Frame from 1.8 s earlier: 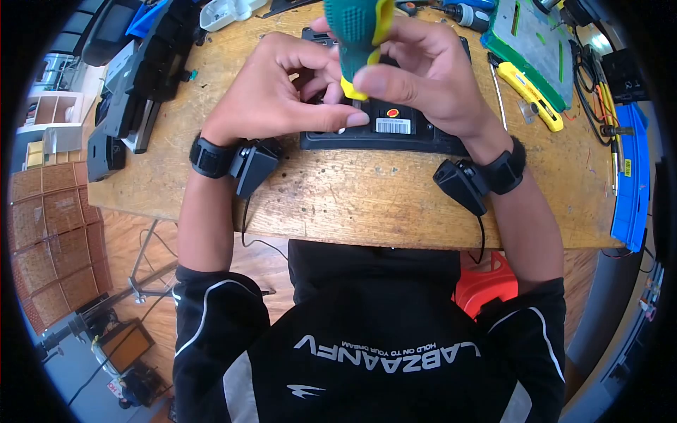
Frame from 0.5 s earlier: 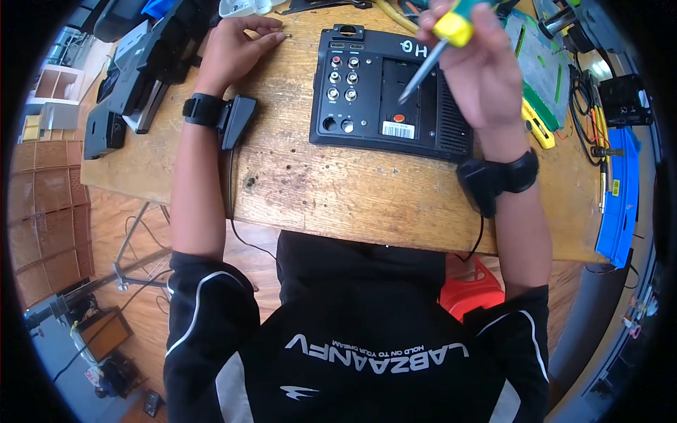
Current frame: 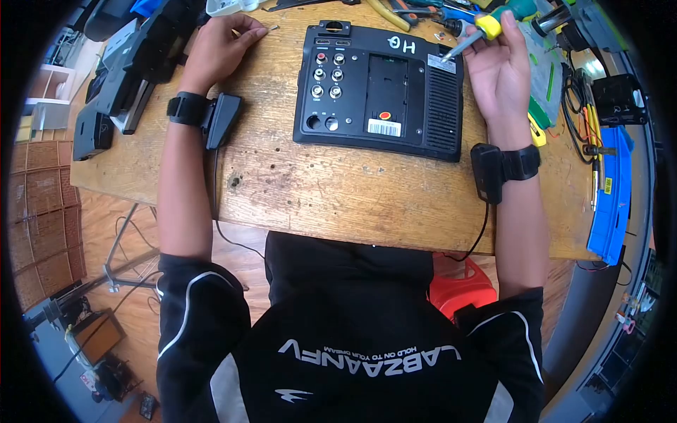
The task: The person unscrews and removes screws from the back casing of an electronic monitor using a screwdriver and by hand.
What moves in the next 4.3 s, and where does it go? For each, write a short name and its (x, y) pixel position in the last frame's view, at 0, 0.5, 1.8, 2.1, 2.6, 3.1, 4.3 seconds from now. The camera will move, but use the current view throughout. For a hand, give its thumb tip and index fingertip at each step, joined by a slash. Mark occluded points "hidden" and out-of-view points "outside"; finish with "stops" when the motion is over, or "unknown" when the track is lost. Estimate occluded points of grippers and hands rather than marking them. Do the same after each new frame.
green and yellow screwdriver: (489, 26) (491, 38) (481, 35) (480, 35) (478, 31) (469, 32) (452, 25)
small silver screw: hidden (260, 37) (427, 66) (432, 70) (431, 68) (422, 70) hidden
left hand: (261, 31)/(253, 29) (256, 36)/(252, 29) (425, 66)/(419, 58) (428, 71)/(418, 58) (428, 72)/(422, 59) (411, 51)/(423, 43) (431, 62)/(425, 48)
right hand: (514, 23)/(491, 17) (515, 34)/(493, 31) (497, 27)/(486, 26) (496, 27)/(486, 26) (495, 27)/(480, 27) (489, 26)/(471, 25) (456, 33)/(444, 20)

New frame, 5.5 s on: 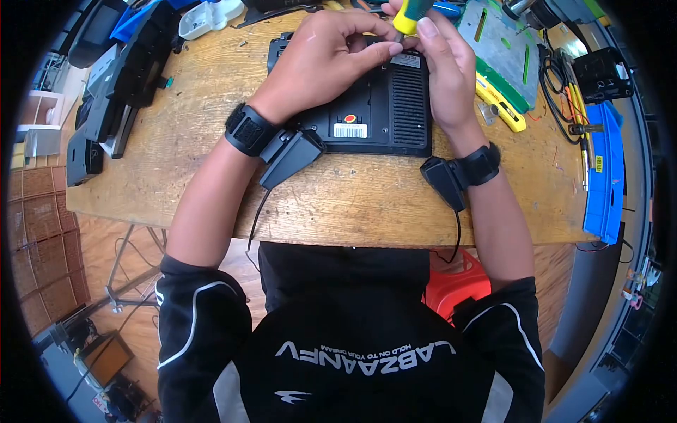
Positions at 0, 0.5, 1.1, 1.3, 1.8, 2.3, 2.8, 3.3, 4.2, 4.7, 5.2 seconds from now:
green and yellow screwdriver: (408, 18) (404, 19) (411, 20) (412, 23) (411, 23) (406, 23) (407, 16) (416, 7) (434, 9) (435, 9) (429, 10)
small silver screw: (244, 43) (244, 43) (244, 43) (244, 43) (244, 43) (244, 43) (244, 43) (243, 39) (241, 31) (248, 33) (296, 40)
left hand: (400, 54)/(393, 37) (397, 50)/(397, 44) (394, 53)/(392, 48) (397, 56)/(396, 44) (394, 58)/(397, 45) (389, 53)/(385, 54) (379, 61)/(392, 41) (246, 29)/(243, 24) (236, 32)/(235, 33) (243, 30)/(248, 28) (280, 38)/(290, 33)
right hand: (409, 26)/(406, 6) (396, 30)/(399, 5) (398, 30)/(400, 7) (403, 24)/(401, 5) (406, 30)/(393, 14) (394, 38)/(400, 17) (397, 29)/(398, 12) (399, 24)/(401, 14) (419, 20)/(415, 15) stops

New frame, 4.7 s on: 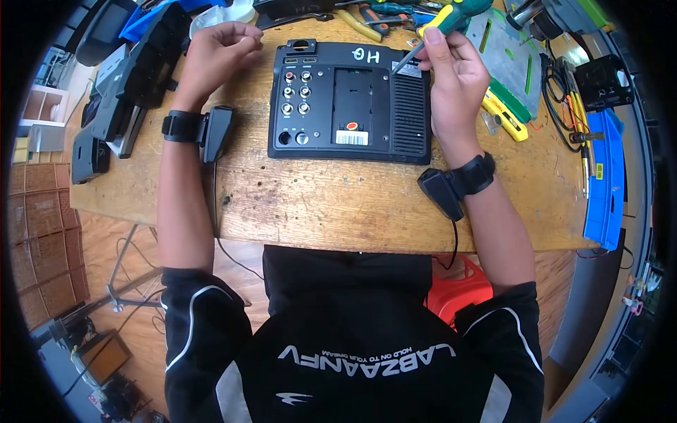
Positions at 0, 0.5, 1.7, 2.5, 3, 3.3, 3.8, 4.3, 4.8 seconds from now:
green and yellow screwdriver: (442, 22) (437, 24) (431, 31) (444, 25) (420, 59) (415, 63) (414, 64) (407, 69) (403, 83)
small silver screw: (260, 39) (310, 49) (395, 139) (394, 139) (389, 137) (388, 137) (393, 138) (387, 137) (387, 137)
left hand: (254, 36)/(259, 35) (293, 46)/(302, 42) (385, 139)/(384, 131) (383, 144)/(382, 130) (377, 137)/(386, 129) (376, 140)/(383, 129) (384, 140)/(381, 126) (370, 134)/(385, 119) (373, 117)/(377, 103)
right hand: (433, 32)/(426, 32) (429, 33)/(422, 29) (426, 30)/(421, 32) (437, 32)/(427, 34) (415, 82)/(404, 60) (409, 89)/(394, 66) (409, 85)/(396, 66) (402, 88)/(385, 67) (400, 102)/(390, 71)

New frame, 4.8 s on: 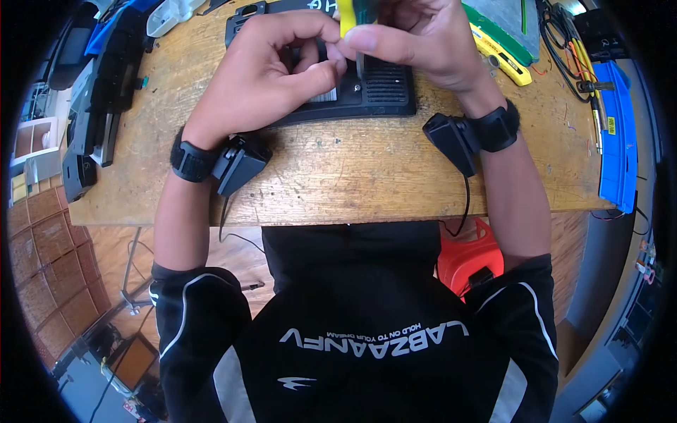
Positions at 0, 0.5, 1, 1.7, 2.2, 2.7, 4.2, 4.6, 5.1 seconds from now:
green and yellow screwdriver: (357, 19) (353, 20) (363, 16) outside outside outside (387, 2) (383, 10) (358, 14)
left hand: (335, 67)/(339, 51) (335, 74)/(342, 57) (361, 72)/(347, 51) (368, 87)/(359, 70) (361, 84)/(354, 67) (359, 81)/(364, 67) (366, 78)/(368, 64) (362, 89)/(364, 72) (362, 82)/(369, 66)
right hand: (355, 40)/(340, 9) (358, 56)/(338, 20) (341, 76)/(336, 23) (383, 10)/outside (383, 12)/outside (449, 3)/outside (391, 38)/(330, 19) (381, 55)/(332, 22) outside

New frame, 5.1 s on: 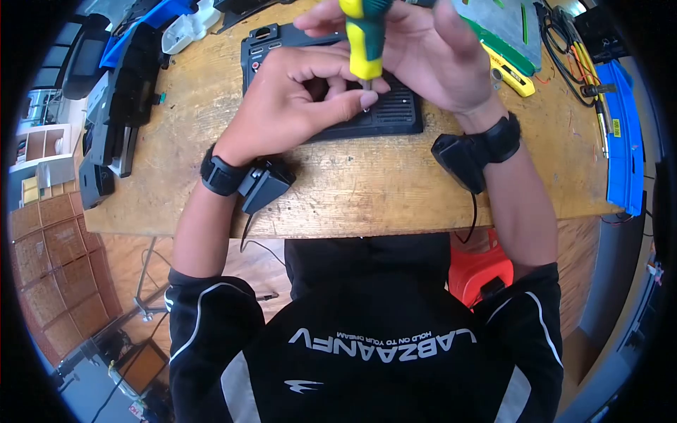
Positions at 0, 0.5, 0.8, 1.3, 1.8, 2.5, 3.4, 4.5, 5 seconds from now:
green and yellow screwdriver: (365, 42) (385, 43) (372, 48) (373, 51) (376, 47) (378, 66) (403, 22) (381, 23) (384, 29)
left hand: (371, 104)/(377, 89) (370, 104)/(366, 88) (371, 108)/(369, 90) (377, 106)/(374, 85) (375, 97)/(374, 65) (371, 105)/(372, 87) (364, 106)/(367, 86) (367, 90)/(362, 78) (369, 97)/(363, 83)
right hand: (422, 14)/outside (399, 38)/(314, 2) (394, 52)/(316, 25) (390, 61)/(320, 19) (360, 83)/(320, 39) (396, 70)/(315, 34) (362, 102)/(356, 60) (381, 70)/(321, 47) (369, 79)/(322, 44)

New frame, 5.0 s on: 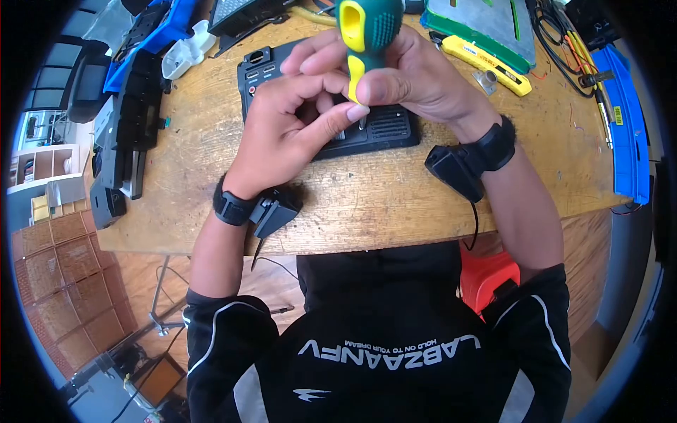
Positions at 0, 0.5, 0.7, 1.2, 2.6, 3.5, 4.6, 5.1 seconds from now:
green and yellow screwdriver: (366, 48) (359, 52) (357, 59) (337, 63) (324, 70) (343, 48) (333, 68) (346, 64)
left hand: (360, 115)/(354, 102) (356, 115)/(347, 100) (354, 120)/(347, 103) (359, 123)/(343, 120) (361, 128)/(325, 130) (357, 121)/(348, 105) (362, 129)/(349, 117) (355, 137)/(364, 114)
right hand: (354, 101)/(309, 68) (347, 102)/(306, 70) (358, 119)/(302, 67) (354, 109)/(302, 67) (347, 115)/(304, 70) (348, 97)/(303, 46) (353, 99)/(308, 50) (353, 73)/(306, 38)

